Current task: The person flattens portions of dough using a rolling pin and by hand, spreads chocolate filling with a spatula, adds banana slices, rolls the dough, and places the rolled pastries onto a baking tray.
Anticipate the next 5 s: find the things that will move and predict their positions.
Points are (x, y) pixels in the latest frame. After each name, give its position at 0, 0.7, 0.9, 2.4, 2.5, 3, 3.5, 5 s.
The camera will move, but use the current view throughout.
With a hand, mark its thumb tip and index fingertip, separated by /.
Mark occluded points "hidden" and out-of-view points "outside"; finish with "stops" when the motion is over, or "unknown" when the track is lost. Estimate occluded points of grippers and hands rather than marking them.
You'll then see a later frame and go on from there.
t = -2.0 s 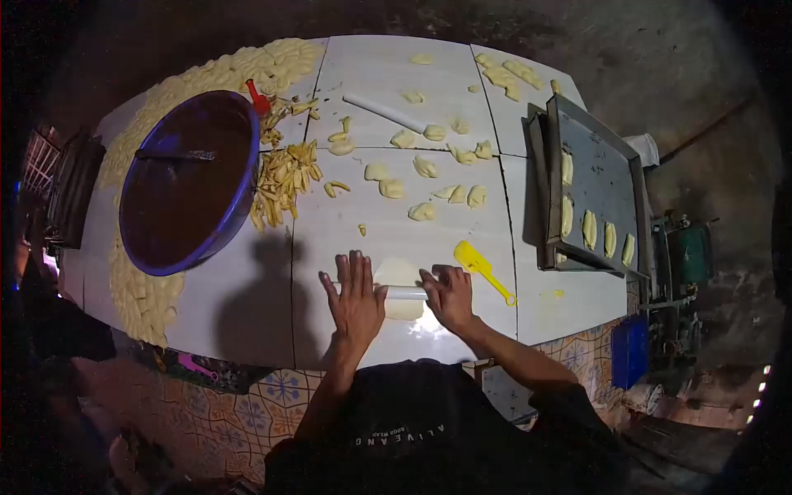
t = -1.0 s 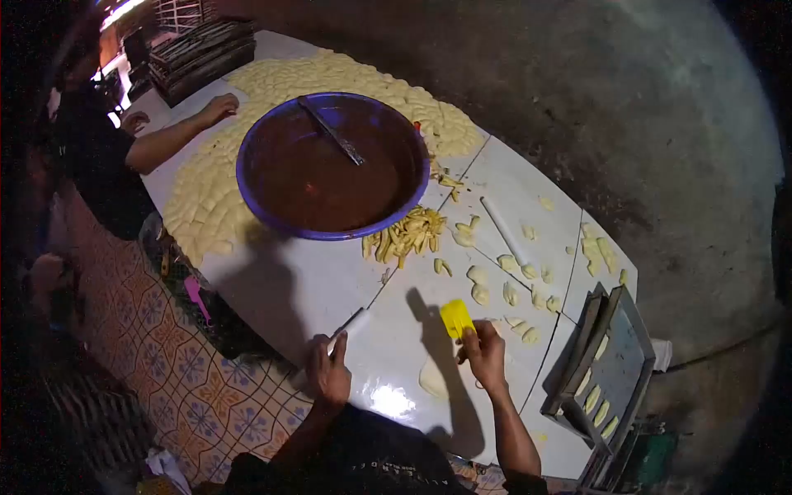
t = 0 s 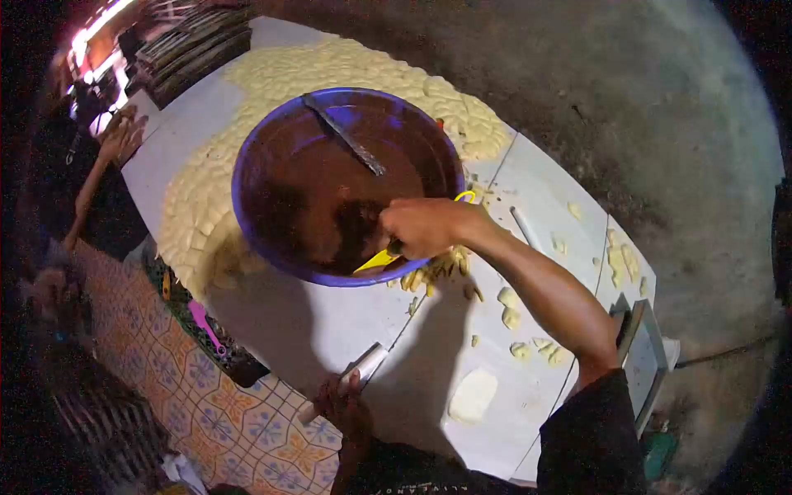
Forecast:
white rolling pin: (344, 382) (341, 373) (346, 380) (363, 358) stops
yellow plastic spatula: (391, 252) (476, 414) (480, 421) (534, 420) stops
banana slice: (478, 293) (478, 293) (478, 293) (474, 386) (474, 388) (471, 398) (473, 404) hidden
left hand: (350, 390)/(350, 373) (344, 387)/(346, 364) (351, 389)/(354, 370) (470, 394)/(482, 385) (466, 399)/(477, 392) (464, 401)/(475, 394) (465, 411)/(470, 409) (471, 401)/(493, 385)
right hand: (402, 253)/(392, 251) (477, 432)/(482, 416) (479, 442)/(485, 427) (482, 402)/(480, 393) (480, 405)/(480, 396) (478, 410)/(477, 402) (483, 420)/(484, 415) (491, 416)/(491, 401)

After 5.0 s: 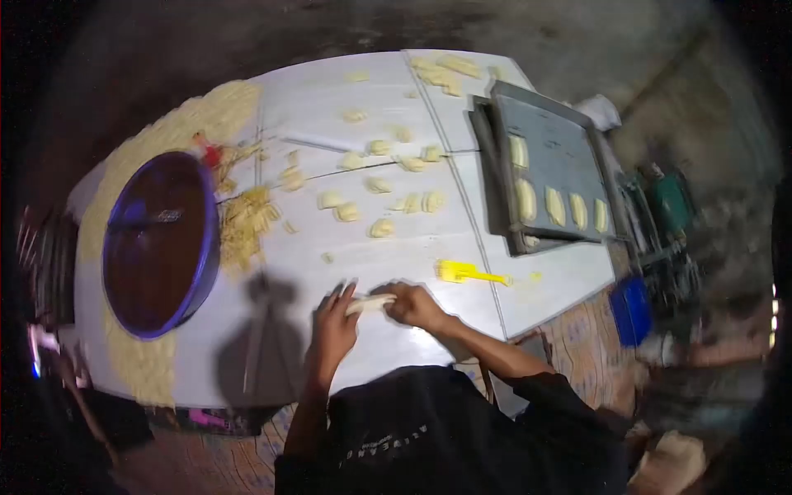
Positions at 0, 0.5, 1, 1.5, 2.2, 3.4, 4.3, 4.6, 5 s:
white rolling pin: (255, 346) (255, 346) (255, 346) (255, 346) (255, 346) (339, 332) (344, 277) (344, 278) (268, 361)
yellow plastic spatula: (468, 272) (468, 272) (468, 272) (468, 272) (468, 272) (468, 272) (468, 272) (456, 270) (438, 267)
pale dough portion: (370, 303) (384, 363) stops
pale dough portion: (382, 229) (382, 229) (382, 229) (382, 229) (367, 293) (369, 303) stops
left hand: (356, 310)/(355, 283) (322, 359)/(312, 345) (318, 365)/(307, 351) (311, 367)/(306, 355) (369, 305)/(363, 291) (347, 338)/(344, 323) (354, 234)/(333, 208) (362, 286)/(367, 255) (283, 360)/(264, 338)
right hand: (391, 308)/(378, 296) (515, 294)/(527, 276) (348, 327)/(341, 295) (358, 359)/(337, 343) (371, 301)/(369, 293) (395, 330)/(384, 305) (386, 249)/(385, 235) (465, 268)/(465, 249) (444, 278)/(446, 270)

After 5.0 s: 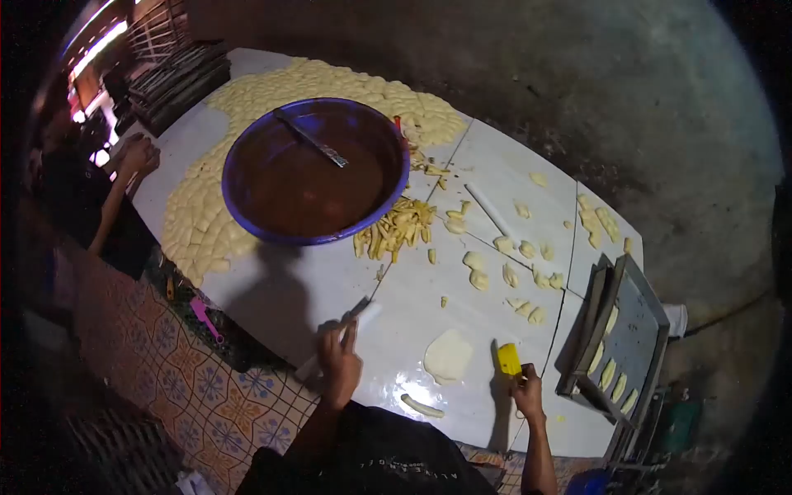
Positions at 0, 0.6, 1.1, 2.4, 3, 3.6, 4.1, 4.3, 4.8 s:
white rolling pin: (340, 339) (313, 344) (315, 342) (318, 347) (318, 346) (348, 317) stops
yellow plastic spatula: (512, 366) (313, 202) (339, 209) hidden (527, 390) stops
banana slice: (432, 256) (432, 256) (432, 256) (432, 256) (438, 286) (448, 348) (449, 363) (452, 356) hidden
left hand: (348, 347)/(353, 321) (333, 348)/(328, 328) (332, 344)/(328, 327) (334, 349)/(329, 327) (329, 349)/(324, 326) (412, 335)/(419, 323) (438, 377)/(441, 371) (443, 355)/(446, 352) (435, 357)/(445, 348)
right hand: (511, 377)/(516, 372) (336, 210)/(327, 197) (343, 212)/(340, 213) (486, 352)/(487, 339) (435, 294)/(431, 280) (454, 354)/(449, 347) (444, 386)/(444, 376) (465, 364)/(463, 358) (459, 367)/(462, 358)

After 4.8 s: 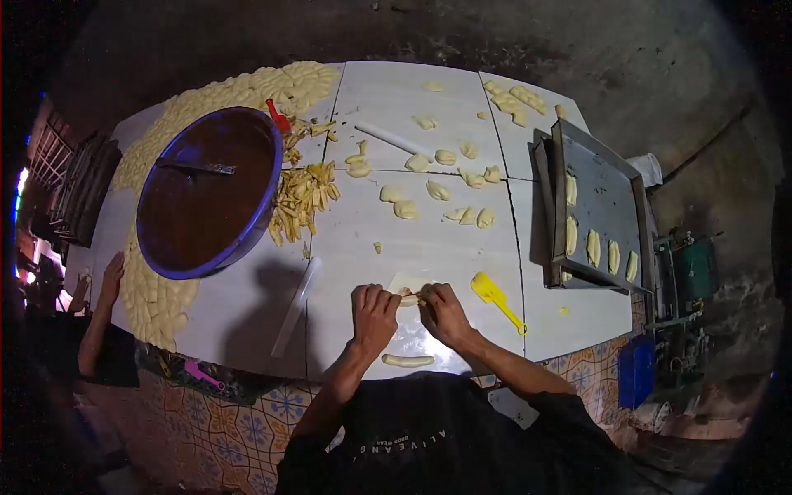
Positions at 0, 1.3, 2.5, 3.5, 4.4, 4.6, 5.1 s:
pale dough portion: (407, 360) (406, 362) (585, 230) (589, 205) stops
pale dough portion: (408, 296) (408, 352) (592, 228) (595, 205) stops
pale dough portion: (405, 209) (405, 209) (405, 209) (405, 209) (405, 209) (405, 209) (411, 248)
pale dough lump: (391, 193) (391, 193) (391, 193) (391, 193) (391, 193) (391, 193) (394, 223)
left hand: (393, 307)/(397, 294) (396, 363)/(402, 335) (357, 341)/(345, 328) (358, 342)/(349, 326) (346, 345)/(337, 325) (354, 349)/(346, 329) (365, 322)/(363, 312)
right hand: (422, 306)/(420, 295) (428, 364)/(417, 339) (601, 232)/(592, 228) (612, 241)/(603, 233) (369, 359)/(360, 327) (384, 311)/(379, 299) (405, 261)/(406, 239)

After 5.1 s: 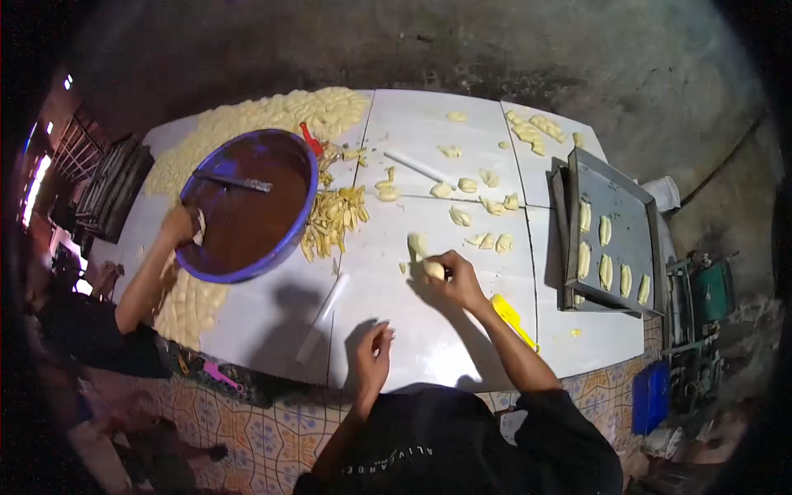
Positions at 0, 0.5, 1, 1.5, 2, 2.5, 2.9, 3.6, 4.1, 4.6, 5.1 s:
white rolling pin: (323, 318) (323, 318) (323, 318) (323, 318) (323, 318) (323, 316) (430, 322) (427, 292) (407, 287) (307, 360) (299, 356)
yellow plastic spatula: (511, 318) (511, 318) (511, 318) (511, 318) (511, 318) (511, 318) (511, 318) (511, 318) (499, 319) (314, 223) (282, 223)
pale dough portion: (433, 269) (418, 358) (407, 357) (438, 333) (436, 324) stops
pale dough lump: (418, 245) (429, 327) (537, 298) (527, 289) stops
left hand: (387, 333)/(386, 324) (424, 343)/(423, 323) (404, 340)/(416, 344) (435, 336)/(430, 316) (456, 358)/(447, 321) (345, 335)/(325, 316) (410, 334)/(418, 320) (415, 250)/(402, 225) (411, 292)/(424, 260) (323, 363)/(307, 337) (315, 350)/(306, 339)
right hand: (427, 279)/(429, 260) (442, 336)/(437, 317) (523, 299)/(523, 303) (439, 331)/(437, 321) (444, 351)/(439, 327) (454, 345)/(452, 322) (460, 324)/(462, 312) (459, 277)/(461, 265) (503, 324)/(512, 310) (322, 225)/(315, 216) (279, 232)/(275, 229)

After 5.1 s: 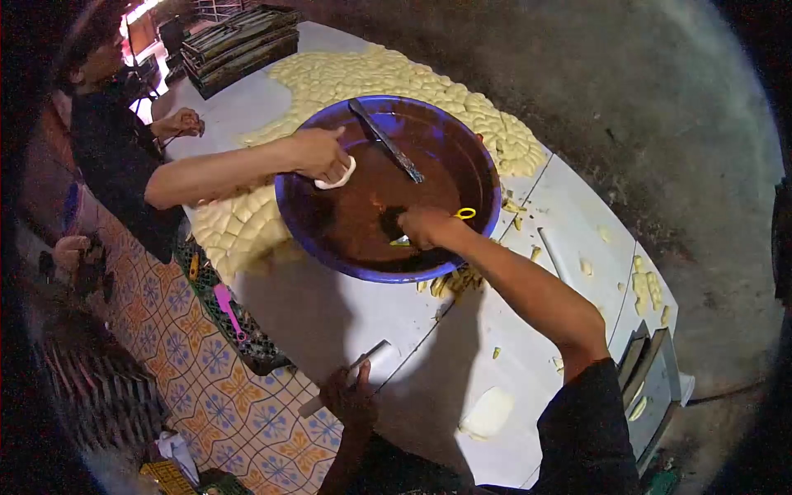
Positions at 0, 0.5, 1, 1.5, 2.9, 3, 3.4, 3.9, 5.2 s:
white rolling pin: (348, 379) (352, 379) (359, 386) (348, 384) (397, 349) (402, 358) stops
yellow plastic spatula: (418, 233) (481, 301) (492, 428) (532, 443) (545, 439) stops
left hand: (367, 381)/(363, 362) (358, 384)/(357, 360) (359, 377)/(361, 362) (355, 377)/(361, 355) (412, 354)/(414, 333) (460, 393)/(473, 383) (483, 413)/(489, 409) (486, 410)/(490, 405) (484, 418)/(492, 415)
right hand: (411, 242)/(408, 235) (497, 303)/(476, 303) (486, 444)/(492, 427) (531, 456)/(537, 439) (496, 414)/(497, 406) (500, 415)/(501, 408) (492, 422)/(497, 413) (495, 419)/(496, 413) (506, 429)/(508, 423)

